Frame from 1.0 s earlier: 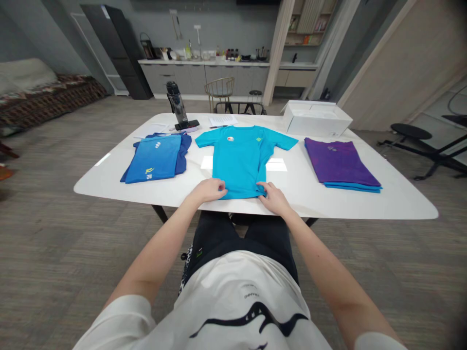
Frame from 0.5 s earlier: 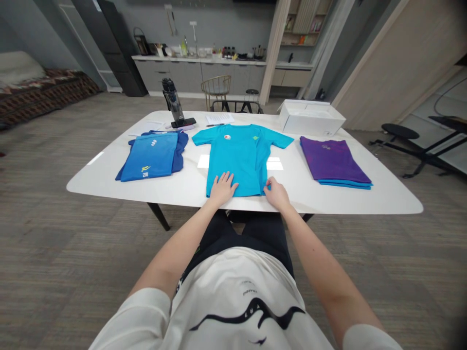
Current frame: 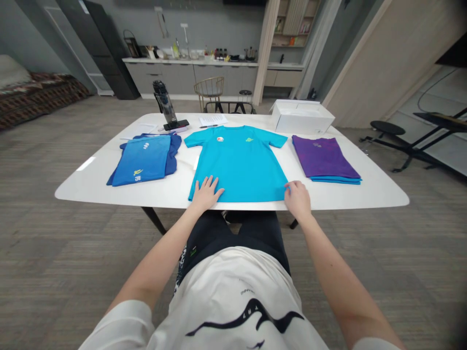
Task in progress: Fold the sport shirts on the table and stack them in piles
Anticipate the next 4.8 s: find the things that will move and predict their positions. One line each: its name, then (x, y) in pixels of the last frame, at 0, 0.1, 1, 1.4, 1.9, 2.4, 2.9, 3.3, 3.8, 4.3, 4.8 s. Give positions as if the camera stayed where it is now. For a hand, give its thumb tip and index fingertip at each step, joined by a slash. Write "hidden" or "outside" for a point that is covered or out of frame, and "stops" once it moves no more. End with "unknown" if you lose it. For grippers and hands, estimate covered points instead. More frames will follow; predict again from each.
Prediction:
left hand: (223, 189)/(218, 178) (225, 188)/(221, 178) (224, 170)/(223, 162) (224, 168)/(222, 160) (225, 149)/(221, 145) (226, 143)/(225, 139) (217, 134)/(211, 133) (216, 132)/(210, 129) (221, 134)/(216, 130) (224, 131)/(221, 130) (256, 127)/(256, 127)
right hand: (289, 189)/(284, 185) (280, 189)/(273, 184) (259, 172)/(258, 165) (259, 172)/(263, 164) (249, 149)/(254, 145) (249, 140)/(253, 142) (253, 133)/(258, 133) (256, 132)/(261, 130) (257, 132)/(261, 130) (256, 132)/(261, 130) (284, 130)/(282, 132)

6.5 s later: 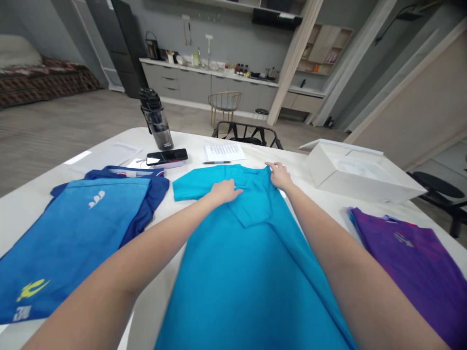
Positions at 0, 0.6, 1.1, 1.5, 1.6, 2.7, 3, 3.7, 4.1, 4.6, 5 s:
turquoise sport shirt: (237, 248) (235, 248) (234, 252) (236, 265) (235, 265) (233, 243) (234, 249) (239, 260) (236, 270) (238, 276) (238, 264)
left hand: (243, 192)/(235, 190) (234, 167)/(232, 167) (232, 177)/(237, 173) (252, 204)/(250, 193) (252, 204)/(250, 192) (276, 298)/(286, 285) (291, 333)/(297, 314) outside outside outside outside
right hand: (272, 171)/(266, 164) (278, 166)/(276, 166) (271, 172)/(273, 168) (269, 200)/(268, 190) (271, 205)/(270, 193) (299, 298)/(292, 289) outside outside outside outside outside

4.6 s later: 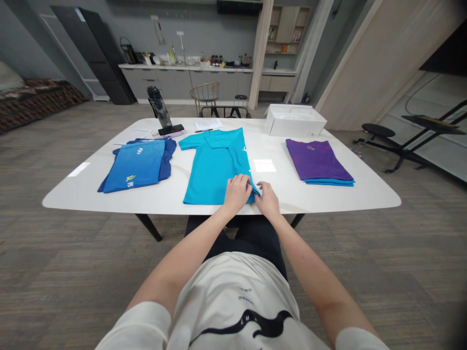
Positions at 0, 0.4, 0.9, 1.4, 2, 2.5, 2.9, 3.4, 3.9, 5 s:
turquoise sport shirt: (220, 166) (220, 166) (220, 167) (220, 167) (220, 170) (221, 175) (221, 174) (218, 168) (225, 172) (229, 174)
left hand: (247, 184)/(249, 182) (233, 198)/(237, 198) (234, 203)/(235, 204) (235, 199)/(236, 195) (211, 168)/(210, 162) (196, 141)/(197, 139) (187, 139)/(186, 139) (193, 130)/(191, 129) (226, 127)/(224, 127) (238, 134)/(239, 137)
right hand: (258, 194)/(257, 185) (258, 199)/(250, 196) (253, 201)/(252, 204) (246, 188)/(249, 191) (224, 165)/(226, 163) (210, 141)/(211, 143) (204, 132)/(203, 131) (207, 130)/(206, 130) (226, 130)/(226, 131) (237, 127)/(236, 128)

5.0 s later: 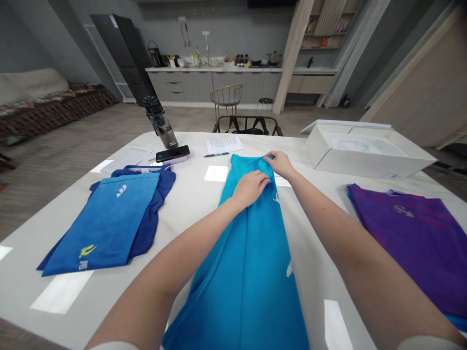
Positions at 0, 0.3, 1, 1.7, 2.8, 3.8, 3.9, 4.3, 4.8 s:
turquoise sport shirt: (247, 243) (248, 243) (248, 246) (248, 247) (249, 259) (252, 274) (253, 276) (253, 283) (254, 278)
left hand: (268, 180)/(268, 182) (269, 203)/(266, 190) (234, 225)/(233, 218) (229, 247)/(226, 240) (237, 304)/(234, 304) outside/(227, 345) outside/(231, 348) outside outside/(227, 335)
right hand: (264, 158)/(263, 159) (270, 172)/(272, 164) (244, 210)/(240, 204) (238, 222)/(235, 221) (248, 291)/(243, 275) (245, 303)/(240, 294) (248, 304)/(242, 296) (249, 345)/(237, 310) outside/(243, 317)

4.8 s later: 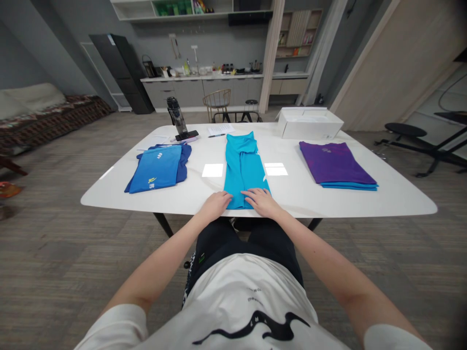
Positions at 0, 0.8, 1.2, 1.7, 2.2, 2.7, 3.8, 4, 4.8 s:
left hand: (231, 201)/(234, 199) (222, 205)/(222, 206) (220, 204)/(224, 203) (224, 206)/(227, 207) (236, 203)/(232, 204) (238, 202)/(237, 203) (225, 204)/(235, 203) (229, 204)/(235, 203) (232, 174)/(231, 178)
right hand: (246, 199)/(241, 193) (233, 166)/(235, 168) (237, 163)/(235, 160) (234, 164)/(235, 161) (239, 175)/(238, 169) (238, 185)/(237, 186) (252, 192)/(245, 189) (269, 189)/(261, 189) (267, 181)/(265, 181)

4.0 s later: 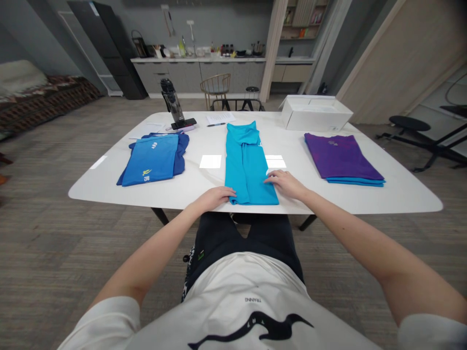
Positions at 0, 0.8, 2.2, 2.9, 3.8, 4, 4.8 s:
turquoise sport shirt: (247, 163) (246, 154) (245, 147) (244, 136) stops
left hand: (230, 199)/(236, 198) (233, 167)/(233, 172) (235, 154)/(231, 152) (234, 131)/(234, 131) (233, 128)/(233, 119) stops
right hand: (273, 183)/(263, 184) (271, 175)/(268, 176) (257, 152)/(266, 151) (258, 133)/(261, 135) (254, 126)/(253, 122) stops

